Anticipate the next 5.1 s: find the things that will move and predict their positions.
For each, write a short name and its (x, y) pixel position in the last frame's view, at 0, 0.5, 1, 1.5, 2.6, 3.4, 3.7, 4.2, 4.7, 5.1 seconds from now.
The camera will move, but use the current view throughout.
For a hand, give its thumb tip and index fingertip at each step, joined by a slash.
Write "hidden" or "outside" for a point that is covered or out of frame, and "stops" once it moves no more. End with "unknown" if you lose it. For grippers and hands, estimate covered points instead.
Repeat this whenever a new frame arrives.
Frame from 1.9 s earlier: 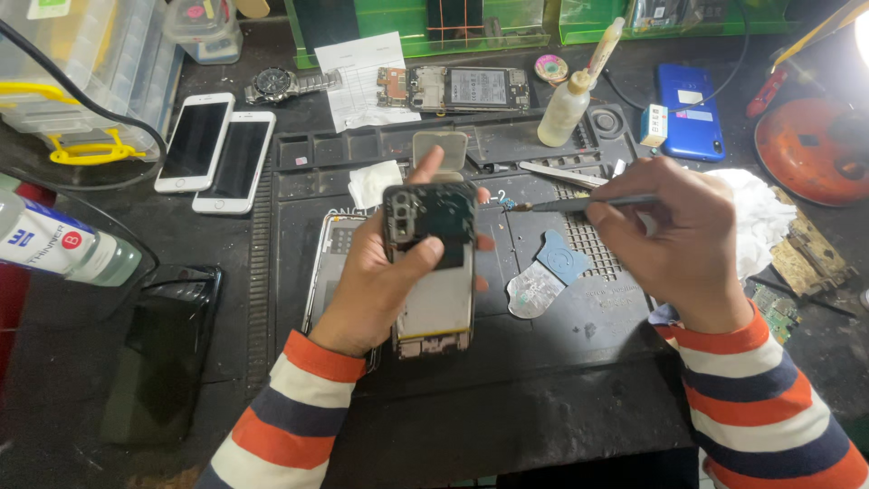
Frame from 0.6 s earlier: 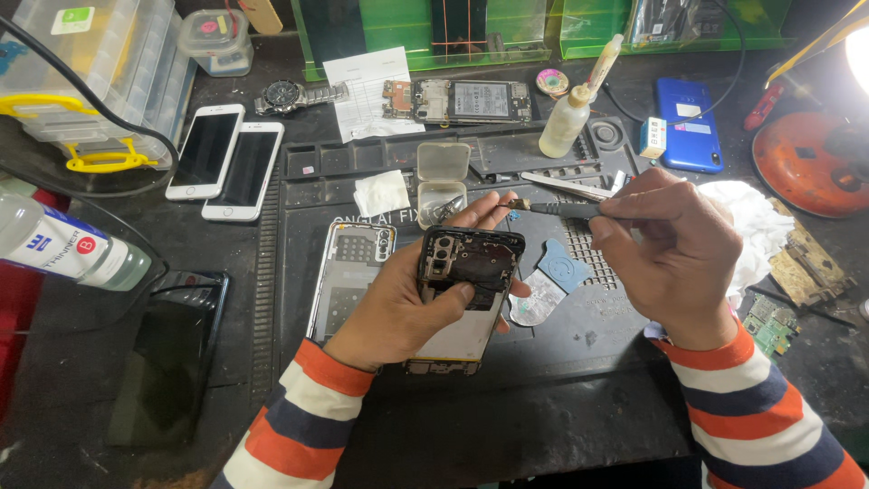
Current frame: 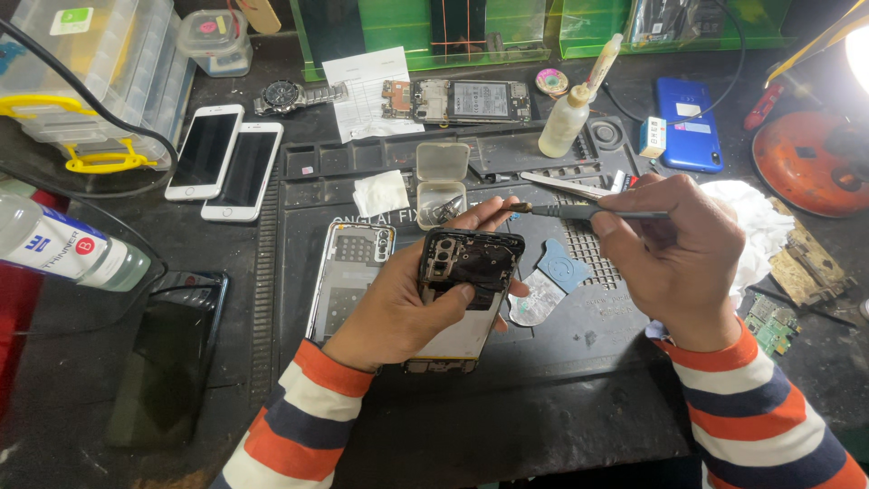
disassembled phone with exposed battery: (458, 300) (460, 299) (440, 277) (442, 277) (448, 277) (437, 275) (442, 279) (445, 291) (441, 285) (440, 284)
thin gray precision screwdriver: (581, 212) (577, 209) (537, 261) (551, 243) (551, 245) (527, 193) (517, 206) (534, 228) (532, 213) (530, 212)
left hand: (482, 288)/(500, 203) (481, 279)/(476, 176) (454, 249)/(427, 152) (456, 255)/(437, 155) (462, 258)/(450, 158) (446, 251)/(420, 150) (448, 259)/(428, 161) (452, 279)/(451, 200) (447, 273)/(442, 201) (447, 272)/(439, 201)
right hand: (604, 212)/(613, 210) (596, 214)/(606, 207) (552, 263)/(552, 267) (566, 249)/(571, 247) (560, 250)/(565, 249) (530, 200)/(535, 160) (525, 200)/(502, 190) (530, 226)/(535, 229) (528, 215)/(534, 196) (523, 222)/(522, 189)

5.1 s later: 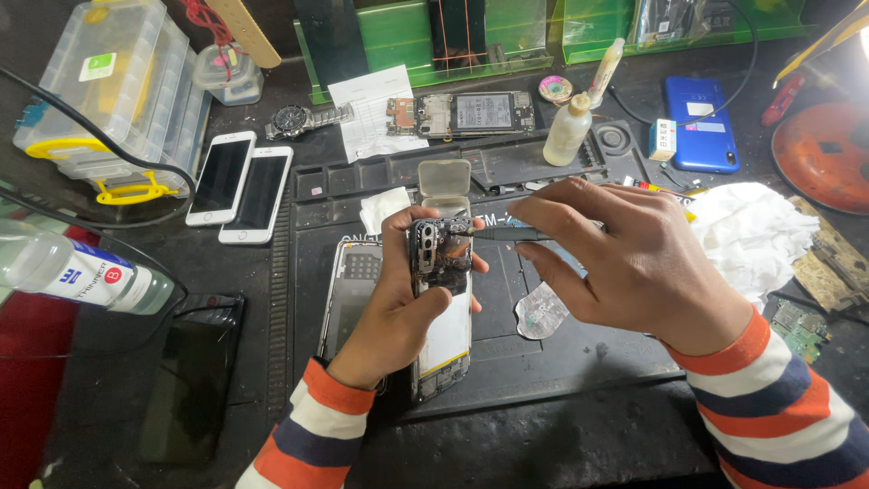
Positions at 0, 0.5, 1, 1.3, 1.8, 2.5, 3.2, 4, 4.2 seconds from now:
disassembled phone with exposed battery: (443, 306) (444, 306) (444, 305) (445, 306) (444, 305) (407, 279) (417, 288) (456, 326) (455, 323)
thin gray precision screwdriver: (527, 234) (530, 236) (531, 238) (531, 238) (529, 240) (601, 219) (585, 228) (566, 213) (568, 210)
left hand: (449, 293)/(438, 223) (448, 294)/(442, 224) (448, 293)/(442, 221) (449, 292)/(443, 222) (447, 292)/(441, 223) (409, 271)/(391, 199) (422, 276)/(411, 208) (464, 327)/(480, 203) (461, 323)/(481, 207)
right hand: (521, 244)/(518, 211) (524, 241)/(517, 217) (518, 238)/(539, 236) (518, 239)/(533, 237) (514, 243)/(536, 240) (603, 213)/(608, 216) (581, 233)/(575, 234) (580, 209)/(586, 201) (584, 207)/(590, 200)

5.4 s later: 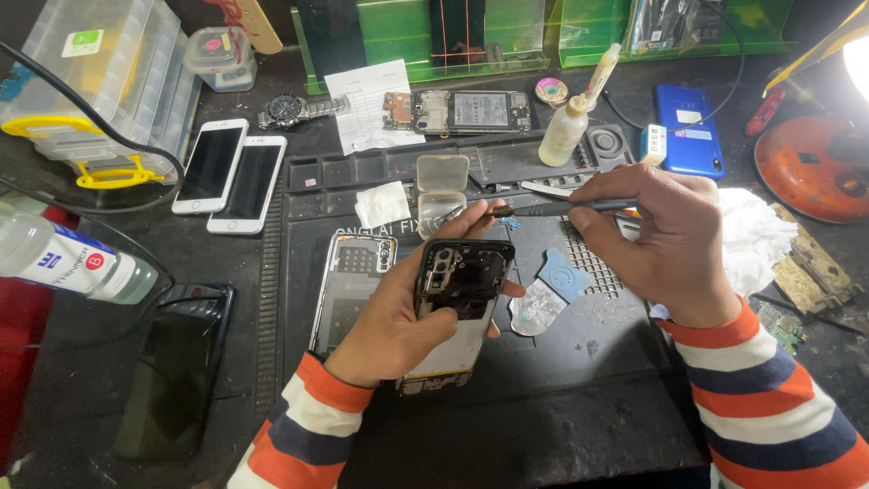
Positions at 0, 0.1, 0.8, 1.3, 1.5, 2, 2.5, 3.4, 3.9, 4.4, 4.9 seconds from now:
disassembled phone with exposed battery: (454, 315) (454, 315) (441, 301) (443, 302) (444, 302) (446, 303) (449, 302) (448, 303) (450, 303) (450, 303) (428, 299)
thin gray precision screwdriver: (565, 208) (565, 208) (534, 247) (533, 245) (533, 247) (531, 245) (530, 237) (533, 241) (533, 243) (534, 243) (546, 206)
left hand: (458, 316)/(485, 205) (459, 316)/(483, 205) (453, 286)/(435, 181) (455, 287)/(442, 185) (457, 288)/(443, 185) (454, 288)/(447, 189) (459, 295)/(453, 198) (468, 288)/(455, 224) (471, 289)/(456, 225) (473, 287)/(456, 227) (453, 273)/(416, 167)
right hand: (575, 207)/(581, 198) (574, 207)/(579, 199) (547, 249)/(552, 248) (545, 248)/(550, 248) (546, 248)/(551, 253) (543, 248)/(550, 244) (545, 240)/(540, 227) (540, 240)/(538, 233) (525, 252)/(530, 225) (525, 243)/(533, 238) (559, 212)/(556, 204)

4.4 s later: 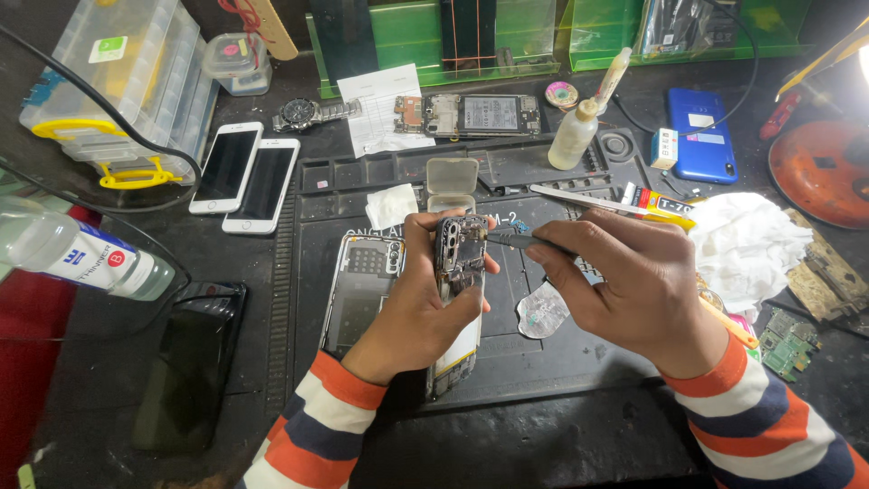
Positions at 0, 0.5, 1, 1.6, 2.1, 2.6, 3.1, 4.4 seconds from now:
disassembled phone with exposed battery: (459, 303) (438, 298) (440, 297) (433, 298) (434, 298) (433, 296) (436, 298) (440, 303)
thin gray precision screwdriver: (543, 244) (555, 208) (554, 211) (524, 244) (528, 252) (527, 248) (527, 247) (539, 245)
left hand: (483, 287)/(466, 228) (463, 274)/(428, 169) (468, 265)/(431, 168) (447, 240)/(453, 236) (452, 240)/(457, 243) (432, 229)/(447, 240) (437, 231)/(449, 241) (365, 229)/(441, 189)
right hand: (535, 245)/(542, 239) (568, 214)/(566, 206) (561, 218)/(563, 202) (531, 248)/(532, 234) (532, 256)/(533, 238) (539, 253)/(542, 236) (533, 251)/(536, 235) (554, 248)/(561, 247)

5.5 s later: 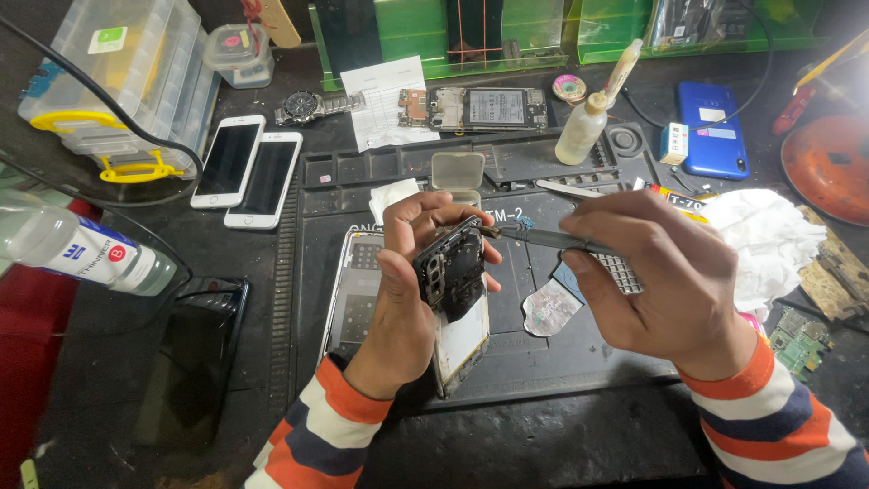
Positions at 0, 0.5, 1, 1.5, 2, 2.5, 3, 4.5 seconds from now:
disassembled phone with exposed battery: (456, 306) (468, 294) (468, 293) (450, 275) (380, 250) (363, 251) (352, 243) (363, 246)
thin gray precision screwdriver: (554, 239) (562, 224) (562, 224) (568, 202) (568, 210) (538, 243) hidden (555, 233)
left hand: (387, 262)/(449, 205) (481, 275)/(464, 238) (478, 277)/(470, 238) (465, 262)/(438, 217) (387, 226)/(358, 181) (369, 221)/(334, 181) (358, 211)/(323, 173) (373, 217)/(341, 173)
right hand: (574, 247)/(573, 223) (579, 232)/(581, 201) (572, 230)/(573, 218) (573, 207)/(580, 196) (573, 212)/(568, 207) (532, 219)/(530, 221) (459, 218)/(464, 213) (548, 203)/(549, 203)

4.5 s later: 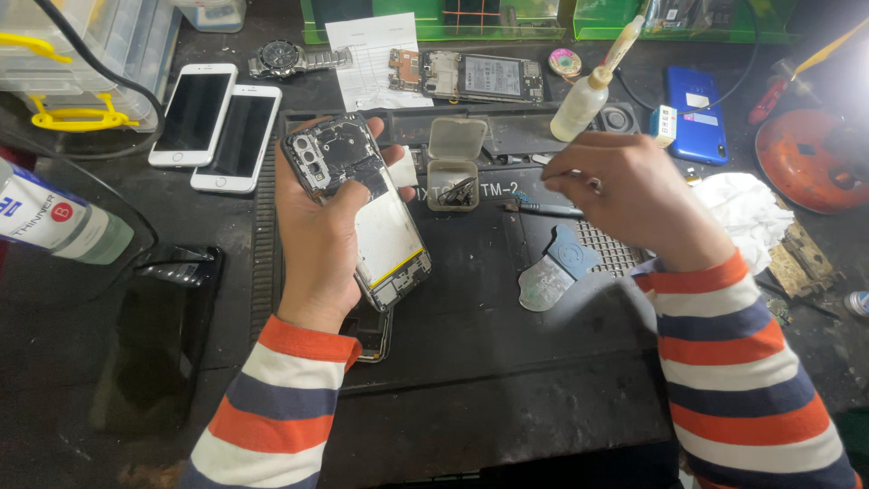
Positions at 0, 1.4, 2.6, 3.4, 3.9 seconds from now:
disassembled phone with exposed battery: (361, 213) (400, 235) (456, 280) (435, 252) (438, 252)
thin gray precision screwdriver: (554, 209) (565, 197) (571, 162) (568, 185) (558, 195)
left hand: (373, 182)/(339, 130) (416, 214)/(410, 136) (472, 281)/(500, 159) (447, 241)/(431, 118) (455, 241)/(438, 122)
right hand: (549, 178)/(549, 179) (581, 193)/(577, 193) (610, 151)/(603, 164) (595, 186)/(601, 178) (583, 193)/(582, 185)

